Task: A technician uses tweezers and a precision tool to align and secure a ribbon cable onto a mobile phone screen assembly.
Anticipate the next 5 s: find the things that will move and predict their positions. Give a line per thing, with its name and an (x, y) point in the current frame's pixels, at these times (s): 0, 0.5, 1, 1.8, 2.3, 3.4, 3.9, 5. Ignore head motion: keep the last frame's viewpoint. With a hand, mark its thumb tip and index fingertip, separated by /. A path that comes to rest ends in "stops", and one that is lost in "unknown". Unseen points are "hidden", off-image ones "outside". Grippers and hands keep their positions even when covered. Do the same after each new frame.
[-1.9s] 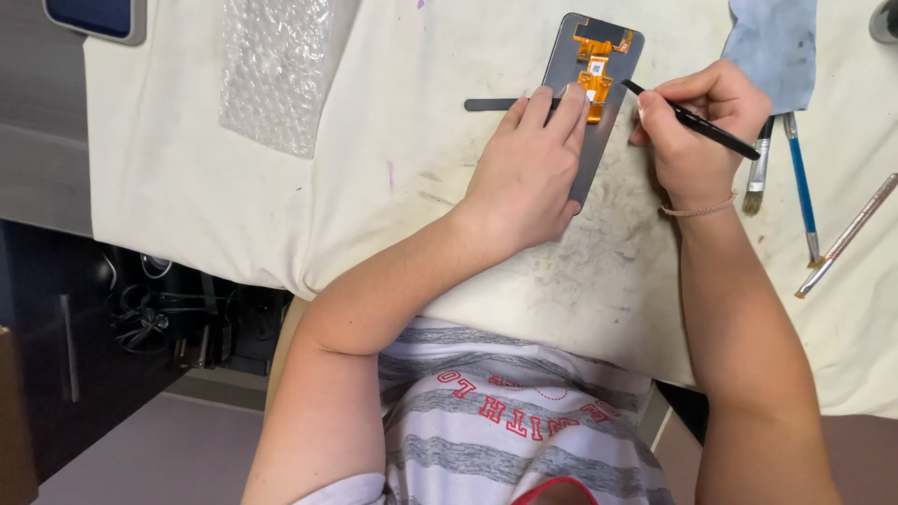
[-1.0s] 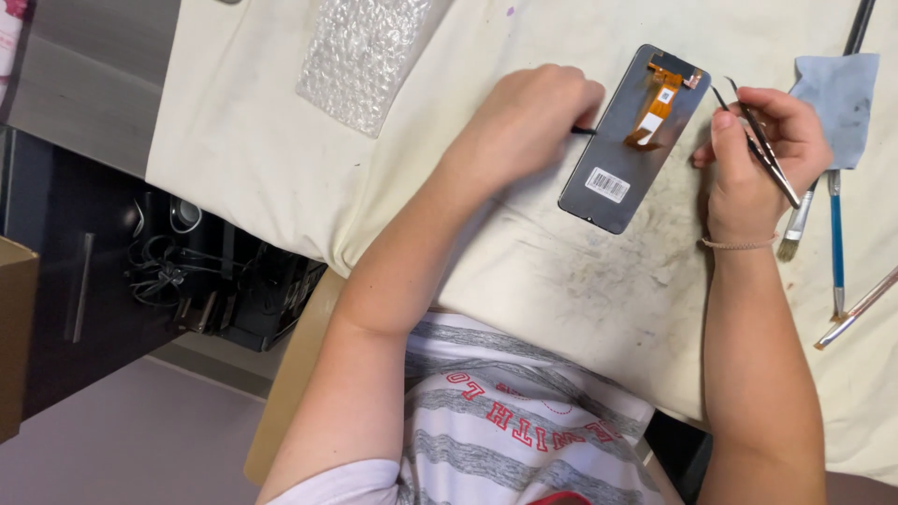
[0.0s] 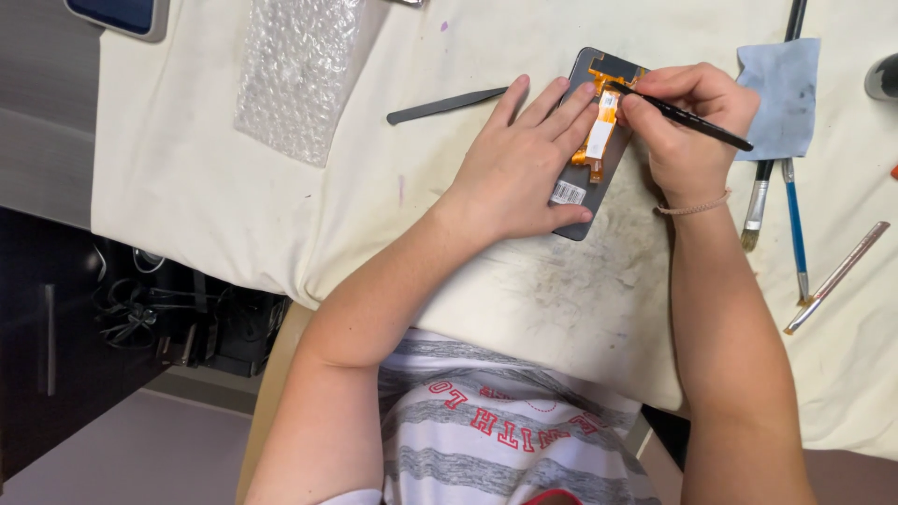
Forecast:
black curved tweezers: (685, 118) (682, 120) (684, 119) (683, 121) (680, 122) (674, 120) (677, 120) (712, 124)
left hand: (588, 219)/(596, 105) (578, 195)/(593, 89) (576, 195)/(591, 89) (577, 195)/(593, 89) (577, 193)/(590, 91) (575, 195)/(590, 95) (576, 193)/(593, 90) (580, 199)/(572, 90)
right hand: (630, 96)/(644, 94) (624, 104)/(638, 98) (628, 102)/(640, 98) (629, 104)/(640, 99) (628, 103)/(639, 101) (622, 100)/(636, 98) (626, 101)/(639, 99) (663, 92)/(685, 92)

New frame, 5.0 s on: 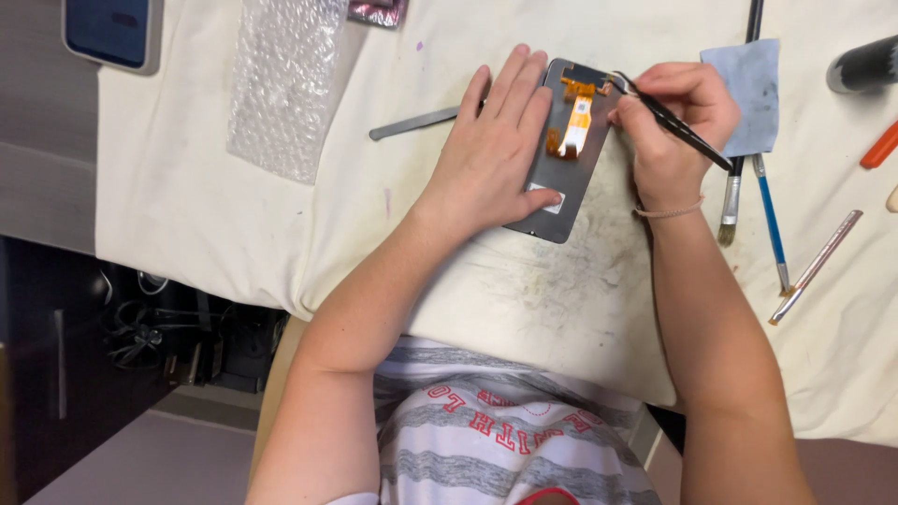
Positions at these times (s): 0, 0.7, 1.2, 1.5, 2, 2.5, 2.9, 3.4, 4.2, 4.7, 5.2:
left hand: (557, 201)/(541, 99) (562, 198)/(586, 109) (570, 212)/(587, 108) (571, 214)/(583, 110) (577, 223)/(585, 112) (571, 233)/(584, 110) stops

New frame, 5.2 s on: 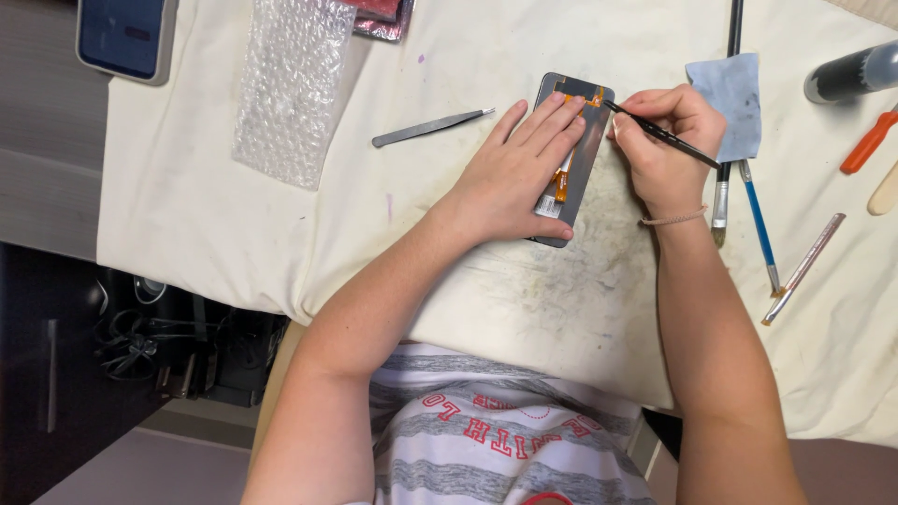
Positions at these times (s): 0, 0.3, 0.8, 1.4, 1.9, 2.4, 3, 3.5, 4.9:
phone screen assembly with orange ribbon cable: (561, 160) (561, 160) (560, 159) (560, 159) (555, 160) (558, 162) (558, 162) (554, 163) (524, 135)
black curved tweezers: (664, 135) (663, 134) (658, 137) (659, 137) (658, 136) (687, 140) outside (843, 283) (843, 283)
small brush with clear pink handle: (804, 268) (804, 268) (804, 268) (804, 268) (804, 268) (804, 268) (804, 268) (804, 268) (764, 171)
left hand: (569, 241)/(580, 123) (569, 241)/(581, 123) (569, 240)/(580, 122) (566, 243)/(581, 121) (560, 211)/(569, 150) (503, 90)/(500, 76) (528, 114)/(534, 75) (554, 185)/(563, 129) (551, 176)/(554, 140)
right hand: (621, 116)/(633, 116) (621, 115)/(635, 113) (617, 120)/(629, 120) (619, 115)/(634, 117) (621, 117)/(638, 117) (644, 109)/(662, 105) outside (786, 296)/(802, 321) (726, 148)/(719, 153)

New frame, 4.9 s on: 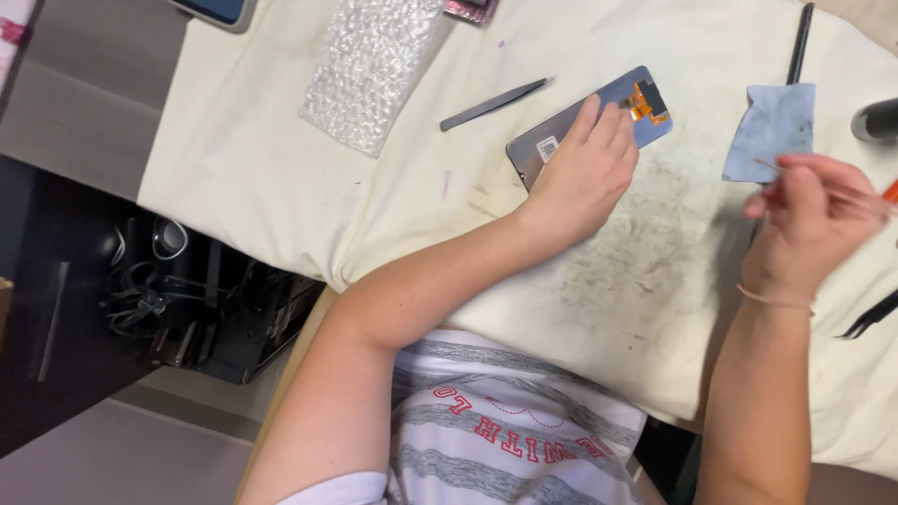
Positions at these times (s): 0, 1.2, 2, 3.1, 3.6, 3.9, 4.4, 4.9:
small brush with clear pink handle: (831, 189) (710, 126) (715, 124) (715, 113) (727, 116) (720, 117) (732, 115) (742, 117)
left hand: (614, 175)/(621, 141) (640, 191)/(632, 132) stops
right hand: (796, 163)/(787, 169) (658, 103)/(659, 106) (666, 102)/(667, 106) (677, 96)/(671, 97) (688, 99)/(682, 94) (679, 102)/(672, 96) (688, 101)/(686, 100) (696, 107)/(689, 106)

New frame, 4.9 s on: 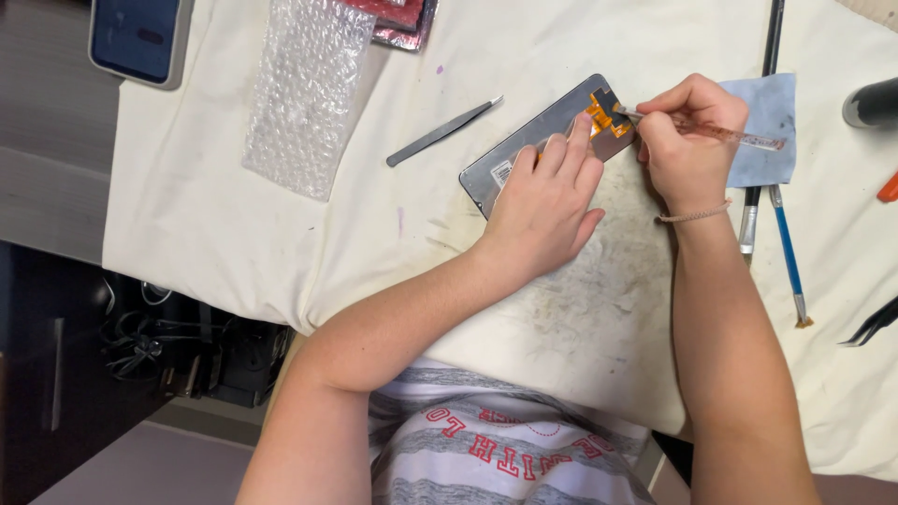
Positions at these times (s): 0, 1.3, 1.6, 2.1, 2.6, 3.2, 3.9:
phone screen assembly with orange ribbon cable: (546, 156) (545, 155) (544, 155) (542, 157) (546, 156) (555, 139) (553, 147)
small brush with clear pink handle: (699, 128) (688, 136) (668, 136) (662, 138) (673, 142) (693, 135) (669, 158)
left hand: (599, 210)/(577, 170) (597, 213)/(579, 160) (598, 215)/(585, 150) (594, 222)/(580, 152) (519, 204)/(542, 174) (531, 196)/(553, 161) (532, 159)/(526, 152)
right hand: (652, 117)/(644, 118) (648, 123)/(635, 124) (627, 121)/(613, 109) (622, 121)/(610, 109) (634, 130)/(623, 118) (659, 117)/(657, 112) (644, 137)/(638, 143)

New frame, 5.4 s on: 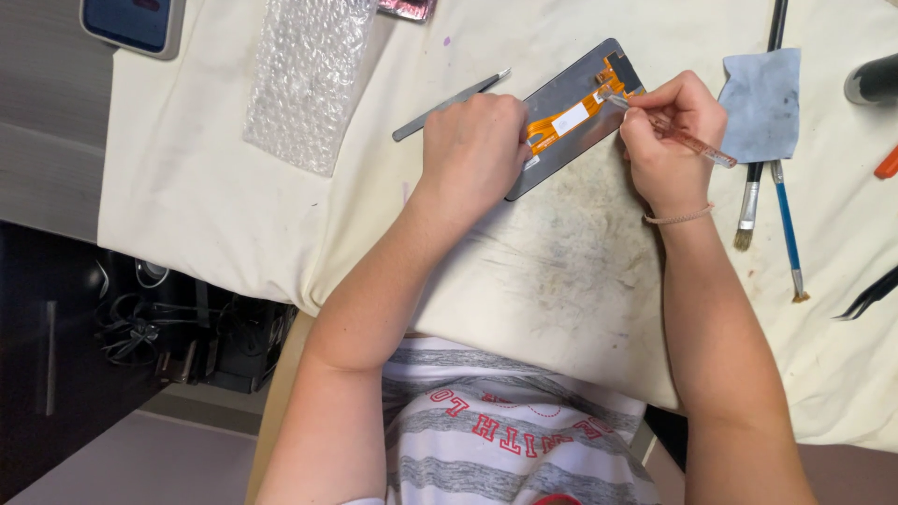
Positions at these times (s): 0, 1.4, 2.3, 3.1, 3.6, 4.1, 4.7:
small brush with clear pink handle: (668, 129) (648, 141) (622, 149) (643, 151) (654, 149) (626, 160) (600, 171)
left hand: (513, 146)/(505, 150) (507, 152)/(508, 148) (506, 142)/(497, 149) (508, 147)/(504, 144) (520, 156)/(493, 148) stops
right hand: (639, 112)/(640, 113) (619, 126)/(612, 115) (591, 133)/(589, 138) (607, 140)/(609, 140) (623, 139)/(626, 140) (593, 152)/(591, 151) (562, 161)/(566, 167)

